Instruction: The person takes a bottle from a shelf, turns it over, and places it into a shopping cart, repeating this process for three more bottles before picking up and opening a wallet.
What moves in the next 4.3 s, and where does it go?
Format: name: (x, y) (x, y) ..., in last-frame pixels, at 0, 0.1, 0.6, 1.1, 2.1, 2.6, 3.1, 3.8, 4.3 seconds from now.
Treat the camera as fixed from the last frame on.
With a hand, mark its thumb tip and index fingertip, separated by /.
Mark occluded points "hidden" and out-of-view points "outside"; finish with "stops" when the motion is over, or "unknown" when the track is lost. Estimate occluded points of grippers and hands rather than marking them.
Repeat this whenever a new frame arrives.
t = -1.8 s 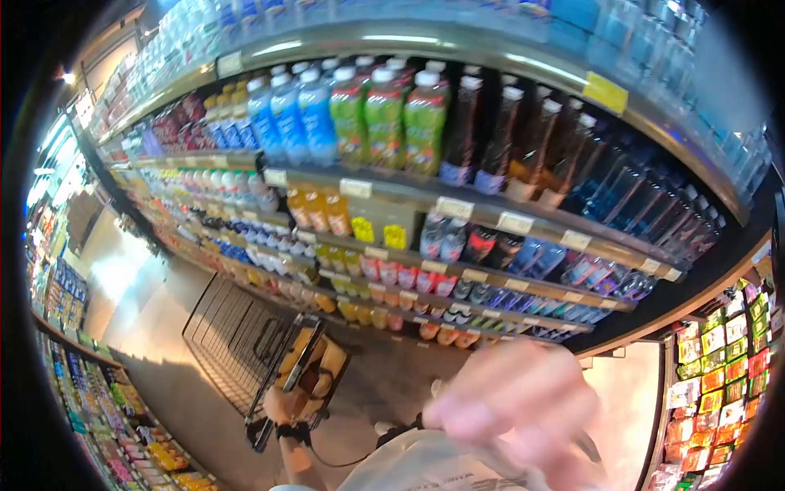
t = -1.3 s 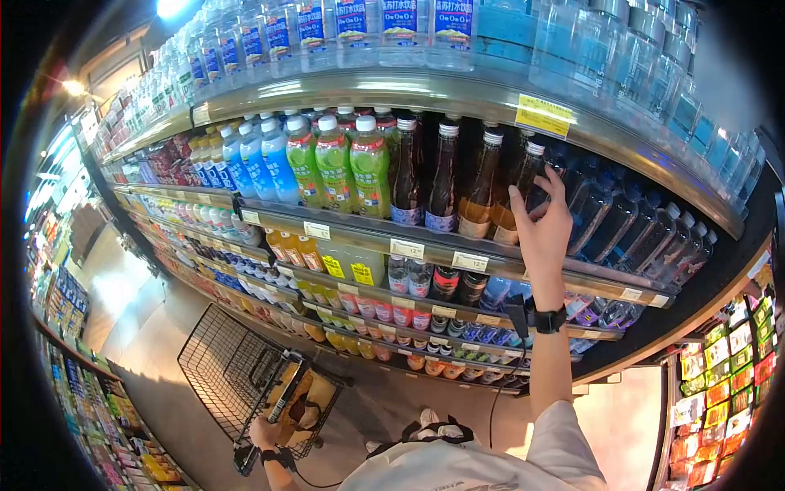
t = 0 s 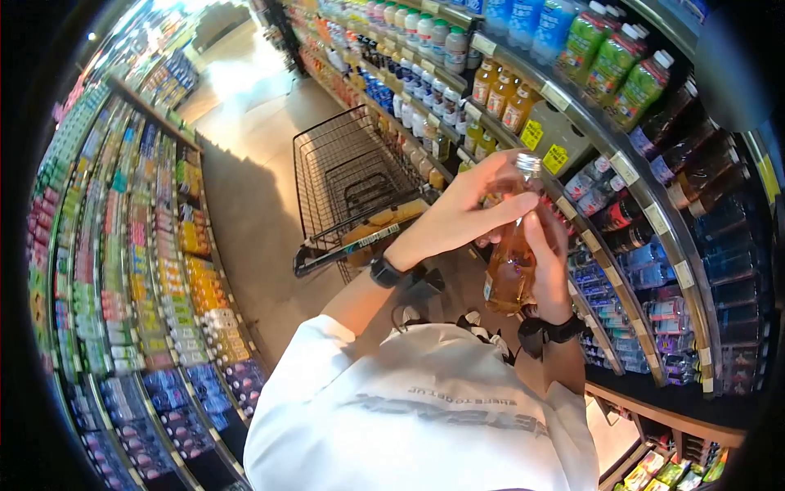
amber glass bottle with silver cap: (514, 245) (503, 247) (487, 211) (486, 202) (512, 212) (509, 229) (500, 230) (539, 219) (527, 220)
left hand: (526, 199)/(533, 169) (525, 193)/(528, 169) (476, 145)/(481, 158) (495, 133)/(493, 154) (568, 177)/(548, 189) (558, 172)/(533, 190) (551, 176)/(528, 189) (574, 167)/(576, 177) (564, 168)/(567, 175)
right hand: (530, 214)/(510, 195) (516, 218)/(497, 202) (522, 210)/(481, 229) (529, 222)/(504, 222) (513, 266)/(516, 252) (553, 260)/(517, 253) (555, 271)/(566, 237) (560, 288)/(548, 248) (539, 287)/(534, 252)

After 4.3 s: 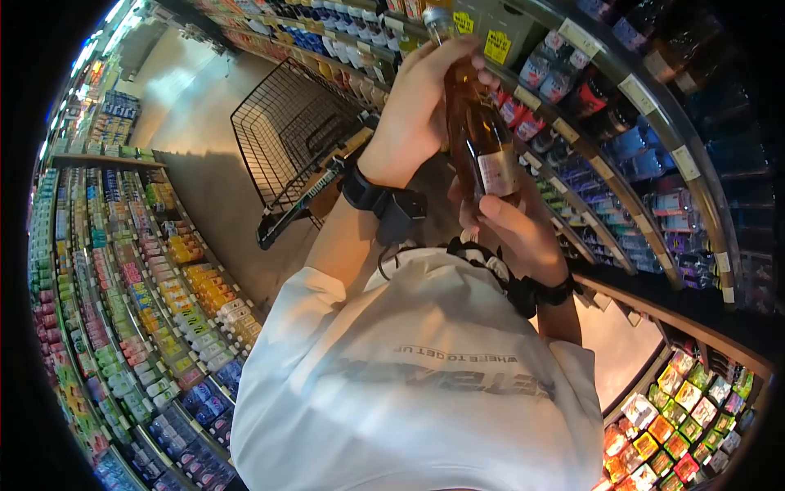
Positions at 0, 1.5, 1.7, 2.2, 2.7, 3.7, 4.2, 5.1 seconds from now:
amber glass bottle with silver cap: (475, 120) (478, 128) (480, 128) (473, 124) (481, 117) (518, 138) stops
left hand: (469, 41)/(480, 49) (474, 30)/(496, 28) (477, 30)/(502, 30) (461, 25)/(498, 31) (487, 43)/(495, 28) (535, 57)/(534, 80) (532, 63)/(533, 76) (538, 63)/(537, 69)
right hand: (480, 202)/(466, 158) (450, 234)/(513, 136) (450, 238)/(514, 138) (465, 225)/(486, 139) (463, 213)/(492, 147) (536, 211)/(479, 174) (505, 195)/(483, 167) (486, 223)/(483, 176)

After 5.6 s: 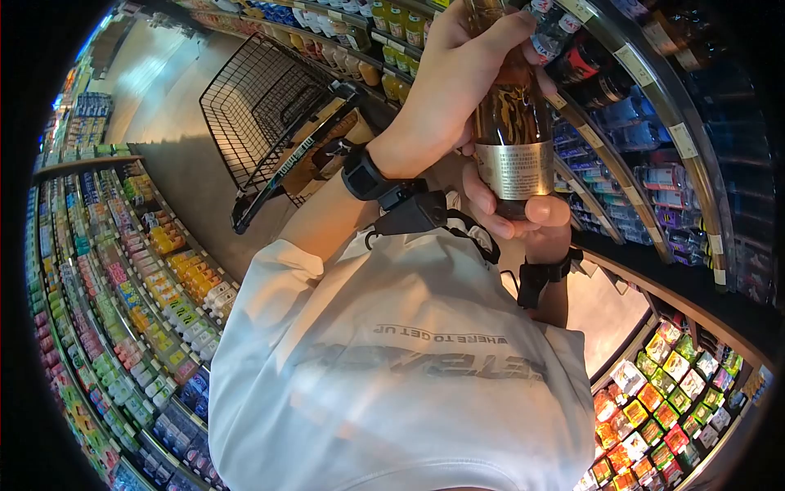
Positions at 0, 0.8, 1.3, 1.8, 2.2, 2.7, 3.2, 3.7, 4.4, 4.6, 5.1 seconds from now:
amber glass bottle with silver cap: (510, 108) (508, 106) (501, 108) (486, 107) (482, 109) (481, 109) (459, 89) (472, 119) (478, 114) (478, 115) (474, 105)
left hand: (527, 12)/(524, 22) (526, 4)/(531, 21) outside/(519, 21) outside/(499, 35) outside/(497, 28) outside/(500, 10) outside/(469, 23) (507, 22)/(486, 48) (546, 43)/(526, 75) (545, 44)/(526, 83) (518, 18)/(491, 55)
right hand: (542, 209)/(460, 150) (483, 214)/(470, 174) (465, 215)/(462, 172) (445, 216)/(453, 165) (437, 217)/(449, 164) (434, 222)/(450, 152) (444, 168)/(488, 104) (489, 239)/(438, 189) (451, 206)/(439, 149) (449, 212)/(436, 159) (440, 171)/(476, 122)

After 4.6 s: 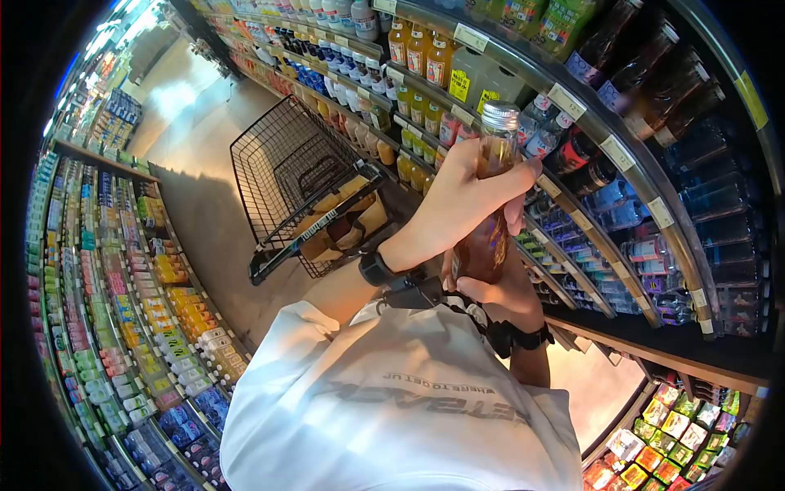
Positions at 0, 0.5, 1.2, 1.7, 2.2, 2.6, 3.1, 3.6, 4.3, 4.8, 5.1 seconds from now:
amber glass bottle with silver cap: (487, 215) (485, 207) (530, 203) (571, 196) (571, 185) (464, 136) (334, 108) (367, 90) (400, 102) (407, 112) (409, 117)
left hand: (536, 166)/(522, 194) (520, 148)/(500, 176) (574, 146)/(556, 173) (608, 147)/(599, 168) (614, 155)/(599, 175) (471, 69)/(442, 96) (316, 54)/(299, 77) (351, 60)/(318, 83) (403, 53)/(379, 70) (414, 61)/(384, 76) (418, 70)/(392, 76)
right hand: (459, 287)/(452, 245) (455, 255)/(484, 217) (501, 266)/(531, 209) (540, 245)/(566, 196) (535, 217)/(569, 175) (479, 213)/(471, 166) (347, 184)/(367, 145) (362, 172)/(367, 156) (383, 136)/(387, 116) (388, 143)/(393, 118) (388, 147)/(392, 121)

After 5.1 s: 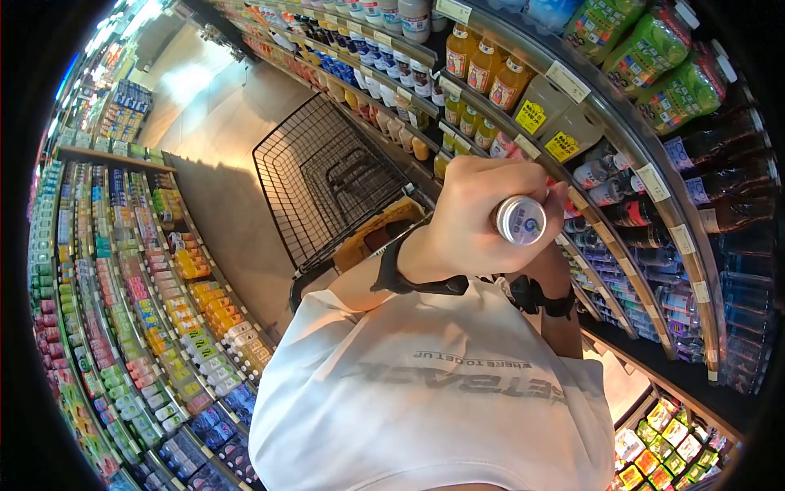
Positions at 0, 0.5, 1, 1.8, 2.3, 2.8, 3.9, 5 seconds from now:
amber glass bottle with silver cap: (518, 225) (478, 194) (343, 162) (384, 175) stops
left hand: (558, 202)/(527, 208) (498, 211)/(516, 148) (365, 139)/(348, 128) (386, 169)/(380, 165) (385, 170)/(380, 164) (375, 162)/(376, 157) (388, 177)/(387, 169) (379, 146)/(378, 159)
right hand: (473, 227)/(479, 194) (472, 245)/(467, 205) (487, 220)/(482, 193) (500, 235)/(495, 217) (505, 236)/(501, 220) (492, 236)/(489, 220) (475, 229)/(472, 212) (501, 226)/(498, 210)

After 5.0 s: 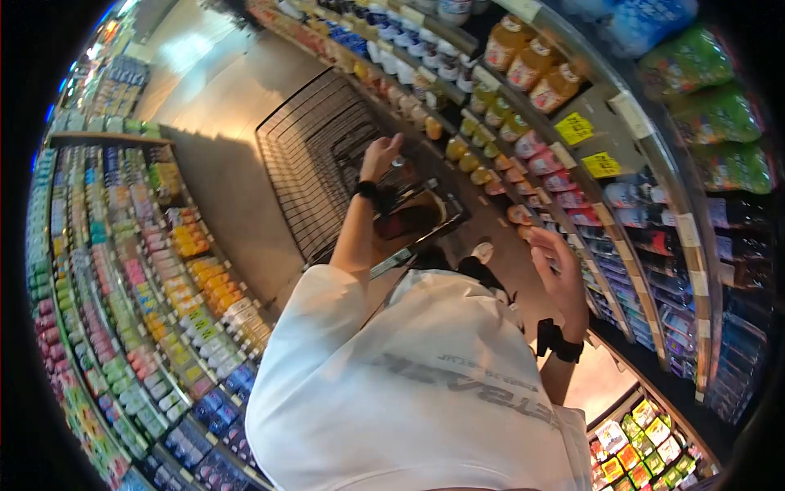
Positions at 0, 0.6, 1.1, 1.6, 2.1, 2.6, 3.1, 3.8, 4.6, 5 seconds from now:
amber glass bottle with silver cap: (746, 276) (746, 276) (754, 277) (739, 349) (536, 211) (506, 199) (519, 208) (541, 240) (557, 239) (561, 242)
left hand: (400, 135)/(396, 147) (381, 129)/(379, 129) (380, 131)/(378, 125) (377, 127)/(378, 116) (600, 222)/(591, 164) (517, 131)/(520, 135) (559, 217)/(580, 192) (572, 285)/(585, 287) (630, 301)/(578, 311) (622, 310)/(593, 306)
right hand: (536, 251)/(534, 232) (748, 312)/(756, 321) (748, 272)/(758, 282) (740, 331)/(749, 360) (538, 256)/(556, 206) (520, 275)/(486, 246) (486, 253)/(525, 201) (496, 254)/(515, 213) (501, 256)/(536, 220) (498, 257)/(531, 220)

